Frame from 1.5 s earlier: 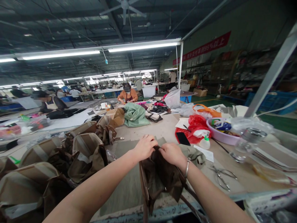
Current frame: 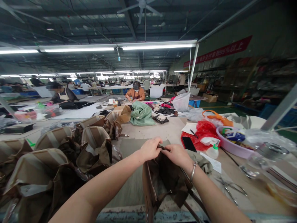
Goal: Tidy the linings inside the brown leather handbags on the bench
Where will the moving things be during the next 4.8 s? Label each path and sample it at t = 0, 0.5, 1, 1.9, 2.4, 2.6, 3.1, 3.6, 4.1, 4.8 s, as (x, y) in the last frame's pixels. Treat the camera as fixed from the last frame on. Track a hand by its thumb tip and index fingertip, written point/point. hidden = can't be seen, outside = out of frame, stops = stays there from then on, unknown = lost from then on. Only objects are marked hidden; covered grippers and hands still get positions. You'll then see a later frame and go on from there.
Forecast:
brown leather handbag: (166, 178) (160, 178) (164, 179) (165, 178) (166, 178) (167, 177) (166, 177) (158, 179) (167, 182) (170, 183)
left hand: (160, 150)/(161, 145) (145, 152)/(151, 147) (160, 152)/(160, 149) (159, 151)/(159, 151) (158, 148)/(159, 146) (159, 147)/(158, 148) (159, 149)/(159, 144) (152, 154)/(155, 146) (162, 150)/(160, 150) (162, 152)/(165, 147)
right hand: (164, 150)/(167, 155) (166, 151)/(167, 156) (167, 150)/(168, 155) (168, 150)/(168, 154) (166, 151)/(166, 153) (164, 152)/(166, 153) (164, 148)/(166, 151) (167, 151)/(170, 155) (170, 151)/(174, 157) (171, 152)/(170, 151)

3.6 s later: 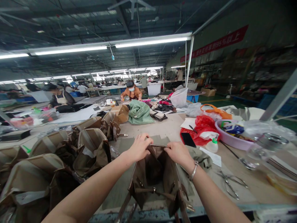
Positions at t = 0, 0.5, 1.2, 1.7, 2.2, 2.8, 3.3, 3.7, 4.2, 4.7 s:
brown leather handbag: (157, 178) (166, 180) (169, 181) (167, 181) (168, 180) (167, 179) (165, 179) (165, 179) stops
left hand: (149, 153)/(152, 144) (160, 148)/(157, 148) (160, 150)/(163, 145) (156, 147)/(156, 148) (155, 145)/(155, 147) (155, 146)/(155, 145) (156, 148)/(158, 145) (157, 147)/(158, 146) (157, 145)/(157, 145) (157, 144)/(157, 145)
right hand: (165, 148)/(169, 152) (168, 149)/(172, 154) (169, 150)/(169, 148) (166, 150)/(165, 148) (163, 149)/(163, 147) (162, 146)/(165, 150) (162, 146)/(164, 150) (162, 146)/(165, 150) (163, 146)/(165, 150) (159, 148)/(160, 147)

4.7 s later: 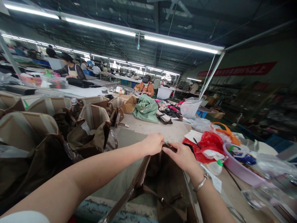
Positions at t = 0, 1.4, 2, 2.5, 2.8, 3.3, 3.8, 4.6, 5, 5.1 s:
brown leather handbag: (166, 187) (164, 183) (163, 183) (160, 173) (158, 175) (160, 180) (160, 181) (160, 174) (162, 173) (161, 171)

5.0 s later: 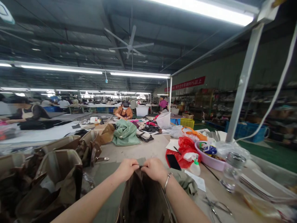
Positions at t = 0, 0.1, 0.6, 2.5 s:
brown leather handbag: (145, 201) (143, 199) (140, 197) (140, 190)
right hand: (142, 169)/(145, 172) (142, 168)/(145, 172) (145, 169)/(147, 173) (150, 169)/(150, 177)

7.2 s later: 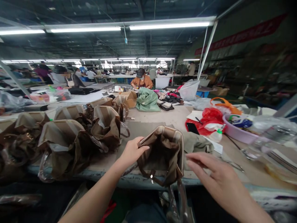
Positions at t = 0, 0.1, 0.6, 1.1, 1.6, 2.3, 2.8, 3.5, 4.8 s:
right hand: (187, 166)/(182, 160) (177, 148)/(175, 146) (158, 138)/(158, 134) (161, 143)/(160, 136) (153, 140)/(152, 140) (150, 143)/(150, 143) (149, 141)/(152, 142) (149, 138)/(153, 140) (156, 135)/(159, 135)

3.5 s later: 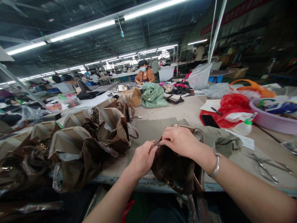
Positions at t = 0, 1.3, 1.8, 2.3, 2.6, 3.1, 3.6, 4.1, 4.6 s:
brown leather handbag: (176, 165) (179, 160) (180, 160) (176, 158) (179, 157) (177, 157) (177, 151) stops
left hand: (155, 148)/(158, 143) (157, 148)/(159, 146) (158, 148)/(156, 152) (165, 137)/(158, 140) (165, 136)/(158, 140) (165, 135)/(159, 140) (165, 135)/(158, 140) (163, 134)/(157, 139) (168, 137)/(162, 136)
right hand: (161, 141)/(166, 143) (168, 135)/(173, 135) (169, 135)/(169, 134) (171, 134)/(170, 130) (177, 142)/(179, 132) (178, 133)/(179, 135) (179, 127)/(175, 122) (176, 126)/(176, 125) (176, 125)/(177, 126)

